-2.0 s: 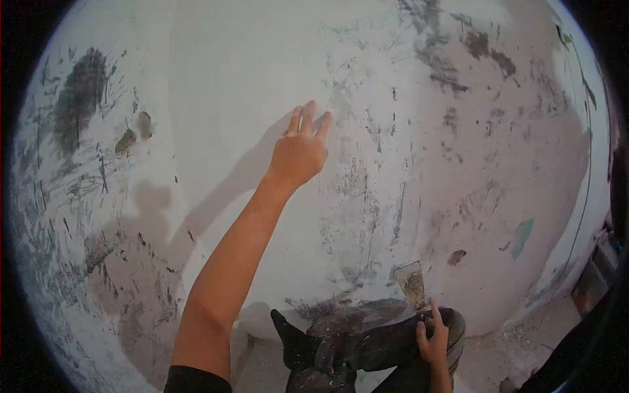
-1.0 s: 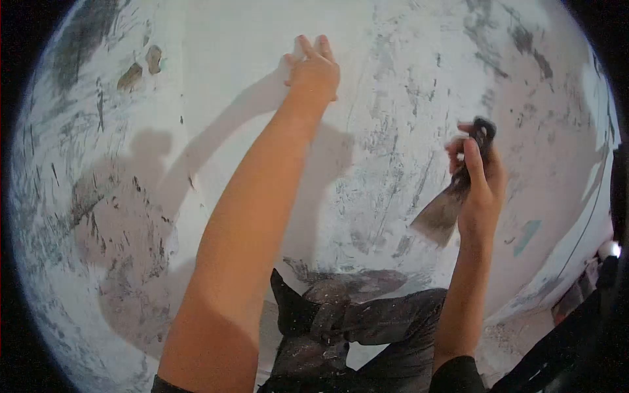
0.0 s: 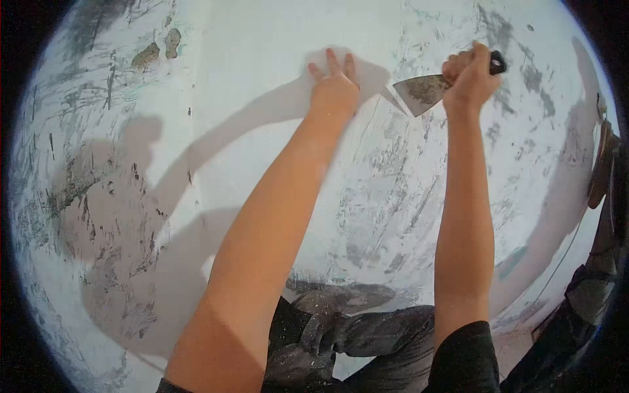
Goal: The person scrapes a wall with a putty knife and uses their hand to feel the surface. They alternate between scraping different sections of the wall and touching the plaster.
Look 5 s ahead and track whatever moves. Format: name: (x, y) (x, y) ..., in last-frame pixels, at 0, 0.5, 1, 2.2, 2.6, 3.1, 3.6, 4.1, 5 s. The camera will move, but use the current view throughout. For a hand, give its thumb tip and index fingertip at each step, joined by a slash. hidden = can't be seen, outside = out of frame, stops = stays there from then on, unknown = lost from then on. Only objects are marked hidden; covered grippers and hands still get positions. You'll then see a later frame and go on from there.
putty knife with black handle: (440, 85) (428, 83) (430, 86) (448, 82) (430, 98) (435, 89) (444, 84) (435, 83) (436, 76)
left hand: (349, 109)/(345, 53) (348, 110)/(347, 57) (346, 111)/(346, 58) (347, 111)/(347, 56) (345, 112)/(349, 58) (335, 112)/(352, 66) (348, 111)/(347, 58) stops
right hand: (474, 41)/(473, 62) (456, 35)/(459, 58) (457, 39)/(459, 65) (478, 39)/(481, 67) (459, 51)/(461, 74) (462, 44)/(460, 68) (479, 41)/(477, 66) (450, 33)/(459, 60) (461, 24)/(466, 50)

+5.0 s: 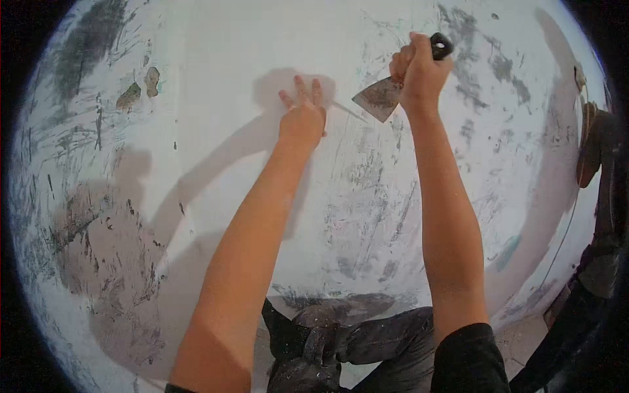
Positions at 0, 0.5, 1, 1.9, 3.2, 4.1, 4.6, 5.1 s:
putty knife with black handle: (393, 87) (384, 93) (386, 98) (385, 94) (459, 356) (437, 377) (442, 369) (432, 149)
left hand: (320, 132)/(314, 82) (320, 134)/(313, 83) (319, 133)/(313, 82) (318, 128)/(315, 81) (322, 131)/(350, 115) (330, 139)/(359, 117) (318, 143)/(348, 111) (305, 141)/(330, 100)
right hand: (412, 31)/(419, 56) (391, 39)/(398, 60) (398, 47)/(406, 70) (398, 40)/(403, 58) (447, 350)/(452, 354) (427, 378)/(436, 376) (430, 373)/(439, 369) (460, 110)/(463, 140)

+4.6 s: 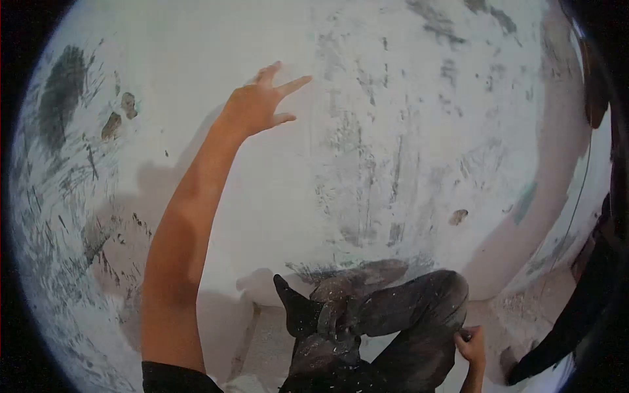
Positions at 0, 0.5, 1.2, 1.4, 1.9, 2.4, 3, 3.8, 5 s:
putty knife with black handle: (465, 336) (376, 95) (328, 43) (329, 61) (333, 56) (327, 47) (326, 48) (323, 61) (316, 58)
left hand: (285, 118)/(306, 78) (271, 119)/(288, 73) (271, 113)/(292, 71) stops
right hand: (452, 340)/(462, 335) (394, 42)/(413, 77) outside/(341, 0) outside/(343, 17) outside/(339, 16) outside/(327, 10) outside/(330, 8) (304, 2)/(319, 19) (294, 4)/(309, 20)

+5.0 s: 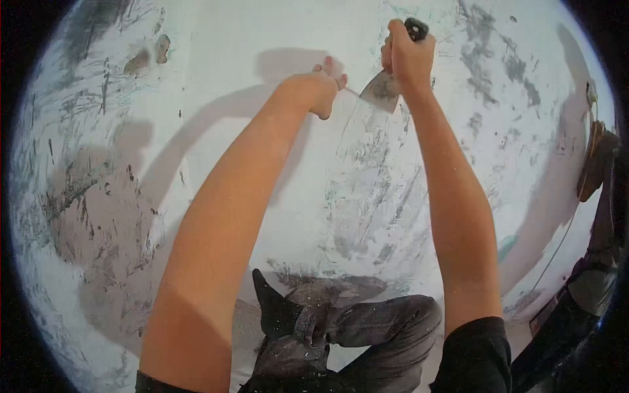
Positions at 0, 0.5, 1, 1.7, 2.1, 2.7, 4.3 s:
putty knife with black handle: (388, 77) (388, 81) (371, 315) (416, 364) (419, 367) (424, 370) (316, 290)
left hand: (314, 107)/(346, 75) (316, 114)/(345, 76) (311, 113)/(348, 77) (320, 120)/(363, 102) (317, 119)/(356, 106) (326, 302)/(338, 292) (313, 289)/(320, 293)
right hand: (389, 22)/(396, 42) (392, 22)/(398, 41) (379, 323)/(377, 312) (412, 357)/(413, 362) (415, 358)/(416, 367) (417, 359)/(422, 368) (435, 368)/(442, 335)

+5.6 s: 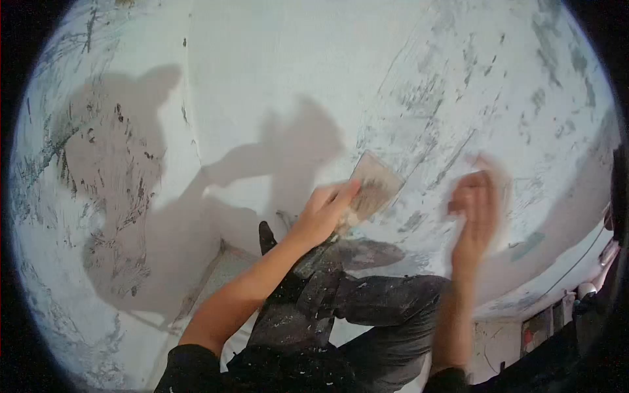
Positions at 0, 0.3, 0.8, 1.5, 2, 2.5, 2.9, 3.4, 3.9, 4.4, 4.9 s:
putty knife with black handle: (362, 200) (386, 152) (385, 156) (392, 139) (388, 151) (392, 144) (395, 144) (402, 139) (396, 144) (399, 134) (398, 133)
left hand: (353, 184)/(356, 198) (383, 112)/(387, 137) (386, 112)/(385, 137) (387, 102)/(385, 134) (390, 104)/(387, 130) (391, 98)/(390, 129) (395, 100)/(391, 129) (401, 94)/(396, 123) (394, 95)/(388, 123) (396, 94)/(390, 120) (396, 89)/(386, 124)
right hand: (492, 210)/(495, 177) (384, 184)/(396, 160) (377, 184)/(394, 160) (374, 182)/(394, 156) (378, 182)/(395, 155) (378, 178)/(397, 151) (381, 178)/(400, 153) (392, 172)/(410, 147) (384, 177)/(404, 148) stops

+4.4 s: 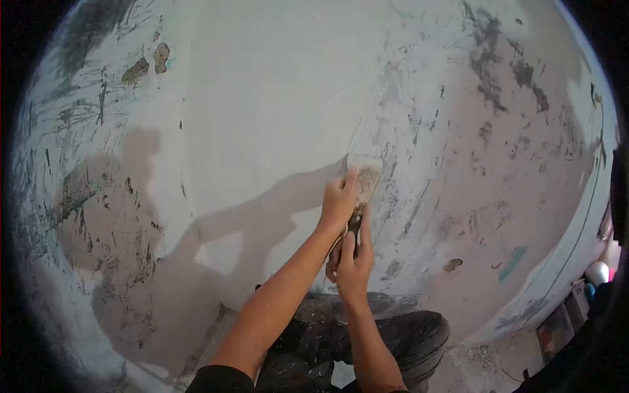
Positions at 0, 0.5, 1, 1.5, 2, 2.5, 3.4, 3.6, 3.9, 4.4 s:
putty knife with black handle: (361, 200) (360, 200) (362, 197) (362, 193) (364, 193) (367, 190) (390, 291) (392, 286) (389, 284) (383, 191)
left hand: (355, 168)/(355, 188) (354, 164)/(351, 192) (358, 159)/(354, 186) (358, 157)/(356, 183) (356, 154)/(360, 179) (362, 150)/(358, 178) (308, 281)/(304, 292) (295, 283)/(295, 289) (300, 278)/(299, 278) (374, 188)/(396, 154)
right hand: (348, 232)/(366, 207) (350, 234)/(366, 210) (350, 228)/(365, 203) (355, 226)/(370, 200) (356, 224)/(371, 199) (360, 219)/(375, 194) (399, 316)/(403, 294) (398, 313)/(403, 290) (398, 309)/(402, 286) (380, 228)/(389, 197)

